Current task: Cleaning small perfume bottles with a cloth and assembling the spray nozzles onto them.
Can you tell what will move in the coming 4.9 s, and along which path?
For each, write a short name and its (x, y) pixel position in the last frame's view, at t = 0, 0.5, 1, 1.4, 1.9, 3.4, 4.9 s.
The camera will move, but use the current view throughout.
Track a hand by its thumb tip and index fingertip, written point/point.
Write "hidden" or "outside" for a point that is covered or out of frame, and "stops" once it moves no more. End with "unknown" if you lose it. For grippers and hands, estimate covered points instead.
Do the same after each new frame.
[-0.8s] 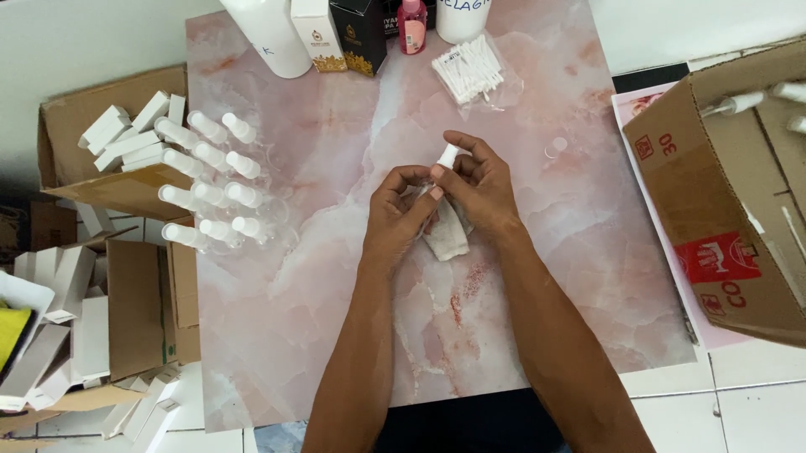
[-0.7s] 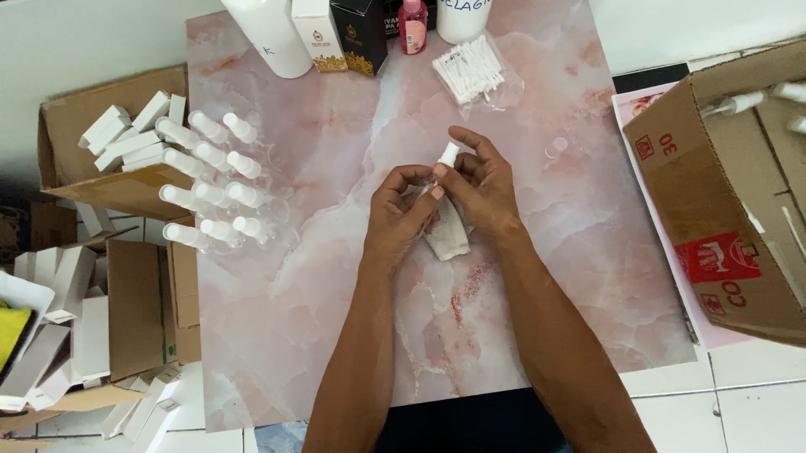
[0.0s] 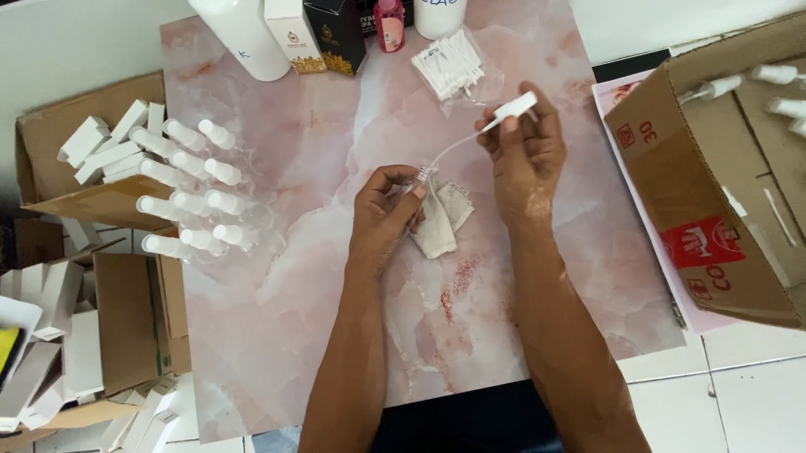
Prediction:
small clear perfume bottle: (414, 195) (417, 195) (415, 199) (384, 193) (381, 190) (359, 174) (385, 195)
white spray nozzle with dip tube: (514, 108) (587, 104) (507, 167) (509, 166) (496, 166) stops
off-white cleaning cloth: (440, 221) (440, 221) (440, 221) (440, 221) (440, 221) (403, 175) (408, 198)
left hand: (421, 190)/(417, 176) (423, 183)/(420, 169) (411, 183)/(417, 167) (377, 172)/(380, 159) (374, 168)/(374, 156) (388, 170)/(365, 148) (380, 172)/(387, 162)
right hand: (508, 116)/(524, 86) (580, 116)/(610, 79) (503, 179)/(513, 160) (497, 176)/(517, 157) (450, 192)/(452, 176) (410, 175)/(412, 157) (400, 178)/(409, 182)

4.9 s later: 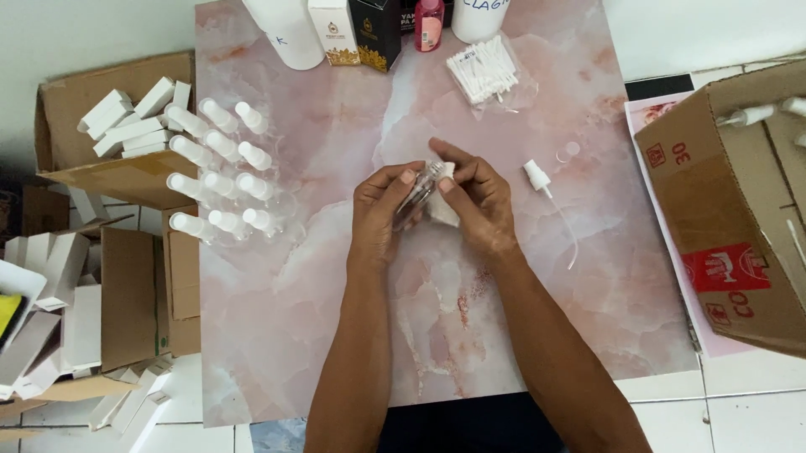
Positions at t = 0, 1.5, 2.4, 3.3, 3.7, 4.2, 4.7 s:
small clear perfume bottle: (417, 195) (410, 202) (416, 184) (412, 199) (416, 191) (412, 185) (410, 175)
off-white cleaning cloth: (445, 200) (462, 187) (473, 173) (444, 190) (449, 193) (444, 182) (442, 174)
left hand: (416, 171)/(422, 162) (425, 181)/(416, 183) (409, 164)/(410, 170) (420, 173)/(416, 181) (433, 174)/(427, 179) (393, 160)/(409, 170) (390, 160)/(398, 159)
right hand: (435, 180)/(444, 184) (451, 183)/(449, 175) (473, 157)/(479, 141) (430, 193)/(430, 175) (443, 173)/(437, 170) (435, 184)/(433, 169) (445, 178)/(439, 167)

